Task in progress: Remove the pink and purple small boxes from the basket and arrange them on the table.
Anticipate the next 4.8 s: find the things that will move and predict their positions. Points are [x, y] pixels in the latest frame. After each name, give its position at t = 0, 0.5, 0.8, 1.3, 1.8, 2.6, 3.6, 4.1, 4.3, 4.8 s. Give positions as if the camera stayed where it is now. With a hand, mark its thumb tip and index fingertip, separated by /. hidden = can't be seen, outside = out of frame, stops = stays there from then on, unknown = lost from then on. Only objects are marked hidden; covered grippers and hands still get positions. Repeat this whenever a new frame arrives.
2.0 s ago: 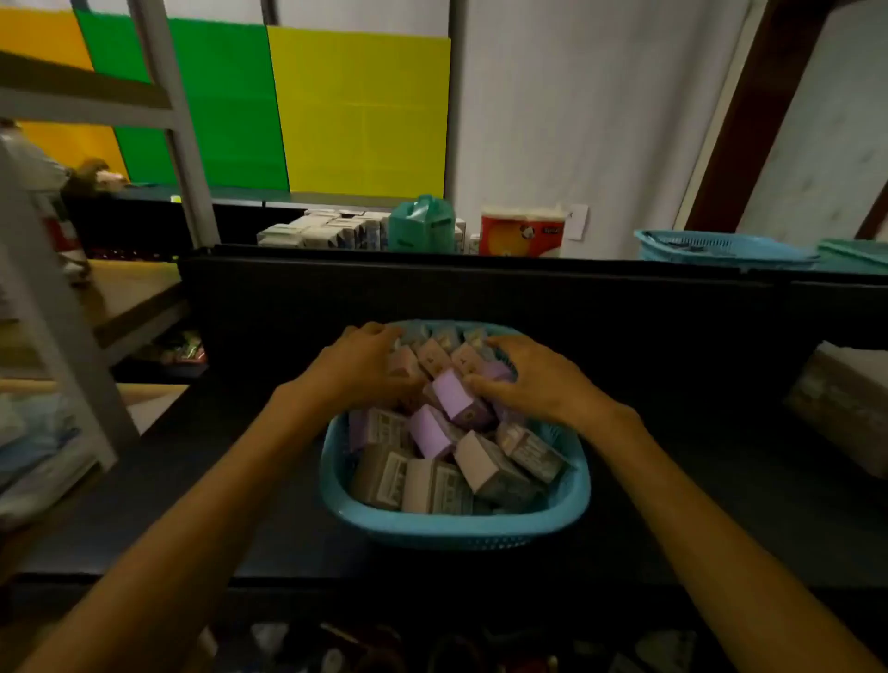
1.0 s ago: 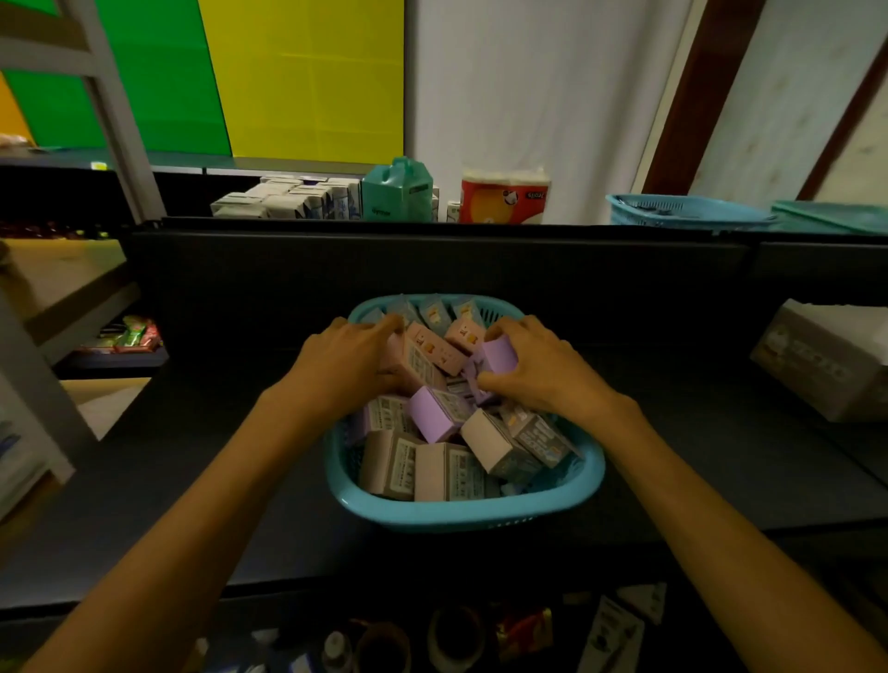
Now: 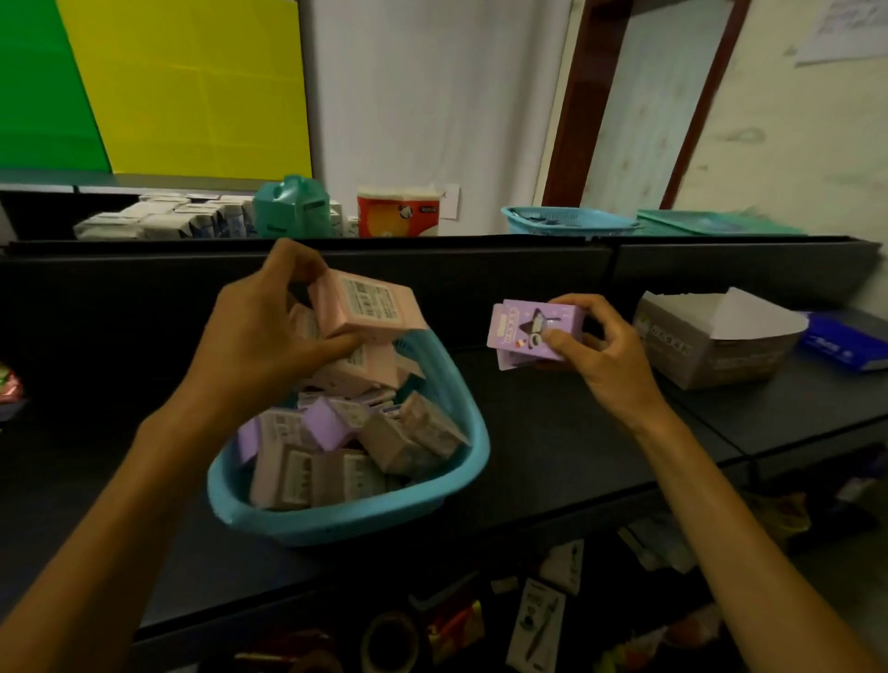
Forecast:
pair of pink small boxes: [361, 327] [625, 375] [635, 399] [604, 373] [609, 374] [600, 382] stops
pair of purple small boxes: [533, 333] [708, 388] [719, 396] [653, 367] stops
pair of purple small boxes: [308, 427] [308, 427] [308, 427] [308, 427] [308, 427] [308, 427] [334, 416] [341, 418] [340, 416] [351, 408]
pair of brown small boxes: [411, 434] [411, 434] [411, 434] [411, 434] [411, 434] [411, 434] [395, 433] [404, 409] [401, 405] [405, 390]
left hand: [358, 340]/[329, 273] [635, 379]/[625, 318] [648, 396]/[632, 352] [618, 367]/[592, 335] [624, 358]/[601, 316] [560, 383]/[523, 329] [363, 426]/[347, 387] [338, 432]/[330, 384] [341, 434]/[325, 380] [353, 427]/[356, 371]
right hand: [546, 333]/[553, 306] [740, 390]/[739, 367] [740, 397]/[751, 377] [668, 376]/[674, 350] [660, 358]/[657, 324] [604, 375]/[591, 331] [380, 479]/[379, 400] [388, 426]/[385, 378] [389, 422]/[388, 366] [399, 410]/[392, 357]

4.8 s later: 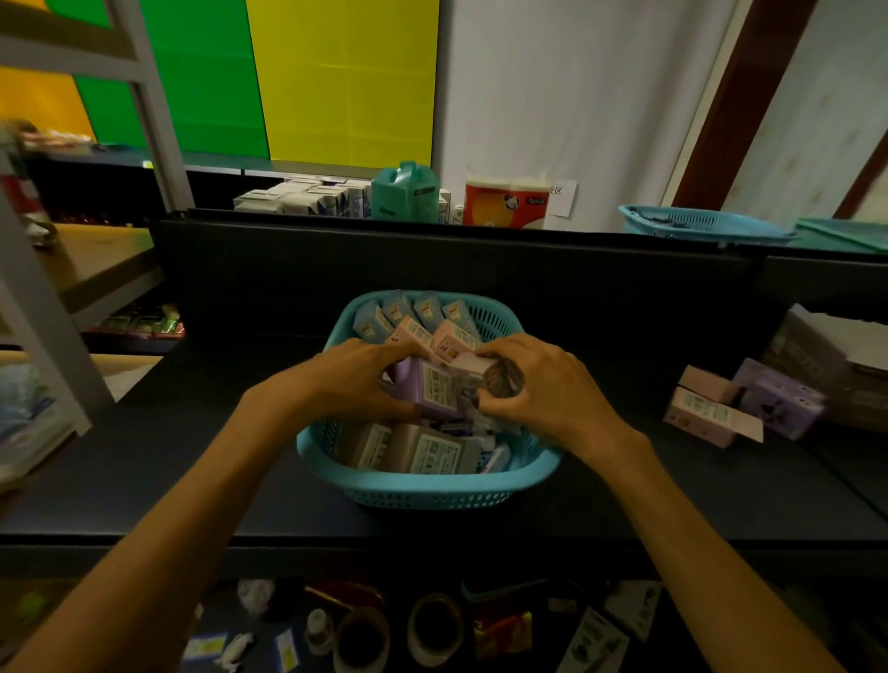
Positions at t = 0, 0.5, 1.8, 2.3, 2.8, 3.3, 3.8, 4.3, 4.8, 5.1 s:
pair of purple small boxes: [427, 387] [428, 385] [415, 340] [607, 313] [700, 356] [680, 367] [688, 366] [675, 367] stops
pair of brown small boxes: [481, 379] [481, 381] [527, 351] [735, 362] [796, 372] [737, 361] [761, 385] stops
left hand: [425, 405]/[436, 352] [428, 398]/[440, 343] [402, 371]/[407, 295] [604, 351]/[622, 256] [727, 384]/[726, 315] [712, 395]/[711, 340] [727, 389]/[720, 330] [711, 401]/[694, 337] [562, 383]/[538, 319] [445, 391]/[427, 327]
right hand: [472, 397]/[474, 344] [475, 397]/[475, 346] [523, 359]/[535, 317] [751, 363]/[770, 323] [818, 379]/[830, 341] [757, 386]/[760, 338] [787, 372]/[785, 335] [760, 409]/[756, 361] [637, 388]/[630, 338] [533, 382]/[532, 329]

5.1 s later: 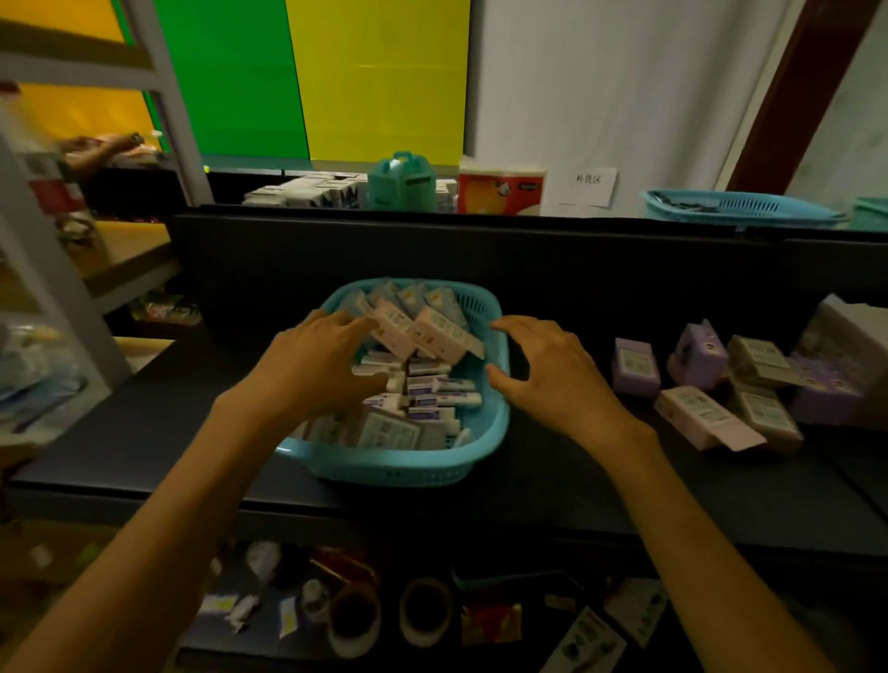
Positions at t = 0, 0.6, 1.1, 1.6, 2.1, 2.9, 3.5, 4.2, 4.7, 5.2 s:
pair of brown small boxes: [372, 430] [361, 430] [333, 345] [301, 290] [311, 278] [490, 267] [726, 376] [719, 377] stops
pair of pink small boxes: [420, 333] [420, 333] [416, 328] [408, 334] [423, 329] [680, 288] [810, 345] [761, 341] [792, 341] [786, 340]
left hand: [394, 372]/[386, 310] [375, 432]/[380, 400] [343, 347]/[336, 329] [315, 298]/[313, 269] [317, 288]/[318, 259] [492, 276]/[489, 233] [723, 384]/[717, 337] [725, 398]/[726, 334] [700, 373]/[681, 304] [576, 359]/[562, 294]
right hand: [486, 366]/[491, 313] [462, 380]/[469, 330] [417, 354]/[423, 301] [384, 355]/[402, 283] [398, 343]/[403, 293] [661, 311]/[693, 267] [831, 379]/[852, 324] [789, 359]/[791, 311] [795, 362]/[799, 320] [659, 373]/[661, 325]

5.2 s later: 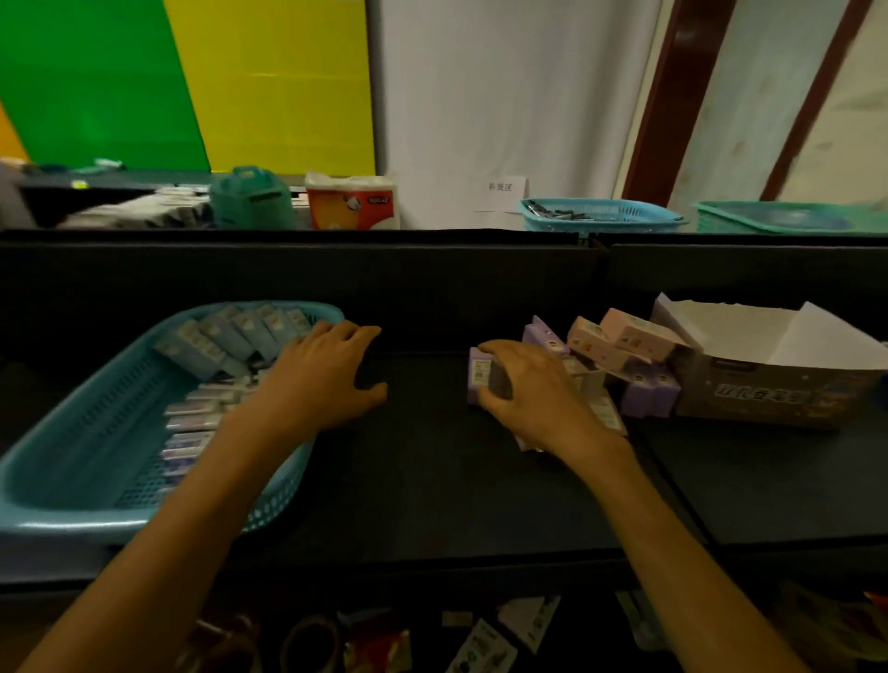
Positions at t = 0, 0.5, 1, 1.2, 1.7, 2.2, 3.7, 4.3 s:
light blue small box: [226, 334] [226, 334] [235, 334] [243, 336] [252, 347] [257, 349] [558, 377] [582, 384]
light blue small box: [194, 350] [194, 350] [199, 351] [209, 354] [223, 358] [221, 364] [527, 391] [554, 387]
light blue small box: [255, 332] [255, 332] [264, 330] [270, 330] [275, 331] [287, 326] [655, 370] [614, 337]
light blue small box: [283, 326] [283, 326] [290, 331] [289, 329] [288, 329] [293, 329] [691, 355] [642, 334]
left hand: [392, 378]/[381, 312] [189, 365]/[183, 303] [179, 359]/[183, 295] [196, 357]/[205, 291] [214, 364]/[229, 307] [214, 354]/[231, 316] [552, 402]/[557, 344] [575, 397]/[584, 343]
right hand: [476, 385]/[480, 336] [269, 354]/[280, 307] [247, 345]/[261, 300] [242, 342]/[255, 293] [243, 346]/[254, 305] [256, 340]/[259, 293] [668, 379]/[690, 314] [623, 368]/[615, 320]

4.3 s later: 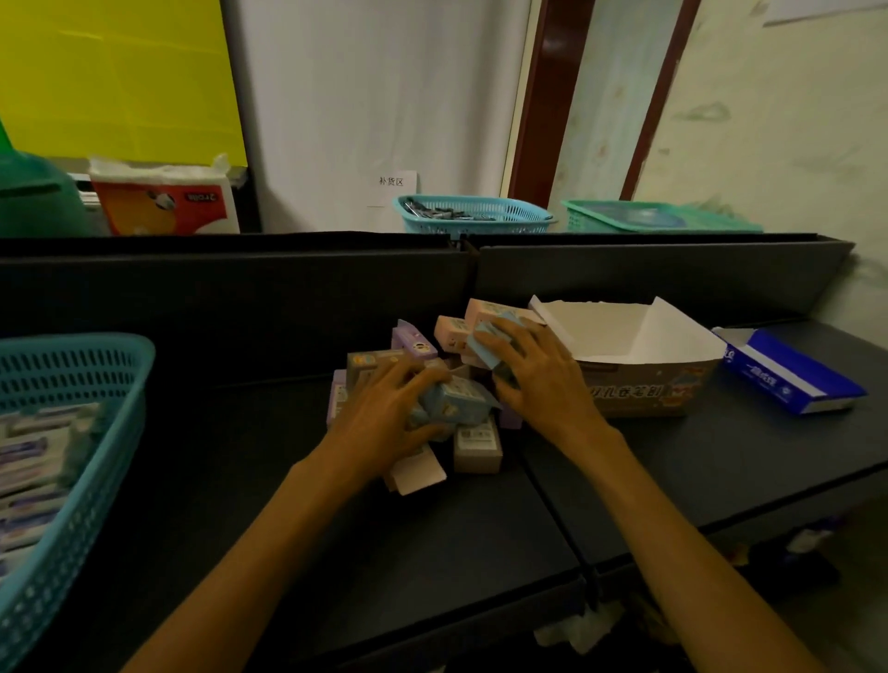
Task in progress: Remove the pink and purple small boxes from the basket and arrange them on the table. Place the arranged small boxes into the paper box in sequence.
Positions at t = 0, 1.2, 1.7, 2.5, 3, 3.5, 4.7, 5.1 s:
light blue small box: [488, 347] [479, 344] [479, 344] [479, 344] [479, 344] [479, 344] [615, 271] [685, 292]
light blue small box: [513, 343] [554, 360] [554, 360] [554, 360] [576, 442] [537, 391] [529, 293] [646, 270]
open brown paper display box: [631, 357] [631, 357] [613, 357] [661, 366] stops
left hand: [444, 424]/[451, 362] [582, 382]/[574, 320] [655, 394]/[640, 345] [616, 428]/[573, 363] [598, 464]/[558, 398] [548, 426]/[537, 349] [526, 306]/[497, 234] [632, 281]/[620, 236]
right hand: [496, 382]/[484, 332] [637, 389]/[644, 338] [706, 389]/[702, 345] [666, 370]/[654, 332] [622, 375]/[607, 337] [560, 362]/[548, 321] [635, 274]/[646, 246] [695, 288]/[702, 260]

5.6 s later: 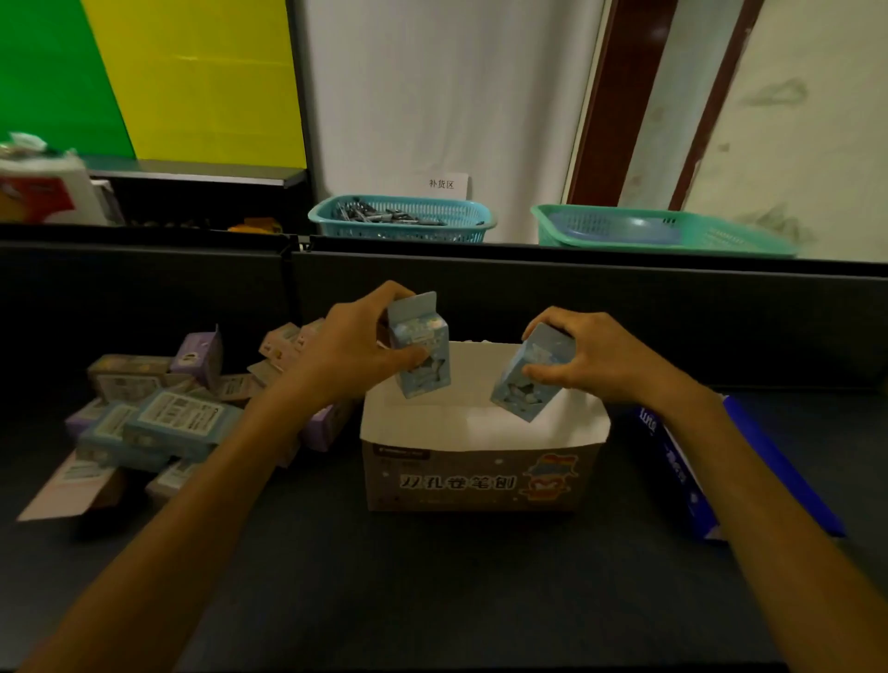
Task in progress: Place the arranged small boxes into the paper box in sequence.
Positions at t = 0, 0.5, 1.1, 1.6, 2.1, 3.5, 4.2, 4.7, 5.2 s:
pair of purple small boxes: [326, 423] [326, 423] [326, 423] [326, 423] [326, 423] [326, 423] [314, 430] [323, 433] [293, 375]
light blue small box: [180, 422] [180, 422] [180, 422] [180, 422] [180, 422] [195, 420] [167, 419] [129, 385] [126, 356]
light blue small box: [531, 373] [500, 380] [476, 366] [415, 382] [388, 403] [379, 368] [379, 368] [379, 368] hidden
light blue small box: [420, 346] [409, 374] [399, 386] [382, 385] hidden hidden hidden hidden hidden
left hand: [423, 350]/[419, 304] [415, 376]/[420, 335] [402, 380]/[411, 334] [356, 344]/[358, 299] [336, 375]/[333, 317] [164, 440]/[177, 362] [146, 440]/[171, 377] [108, 413]/[96, 361] [96, 385]/[84, 321]
right hand: [524, 371]/[525, 338] [490, 381]/[485, 349] [467, 368]/[463, 334] [413, 385]/[399, 345] [383, 400]/[374, 354] [229, 393]/[244, 345] [241, 449]/[259, 411] [264, 448]/[289, 400] [211, 403]/[245, 346]

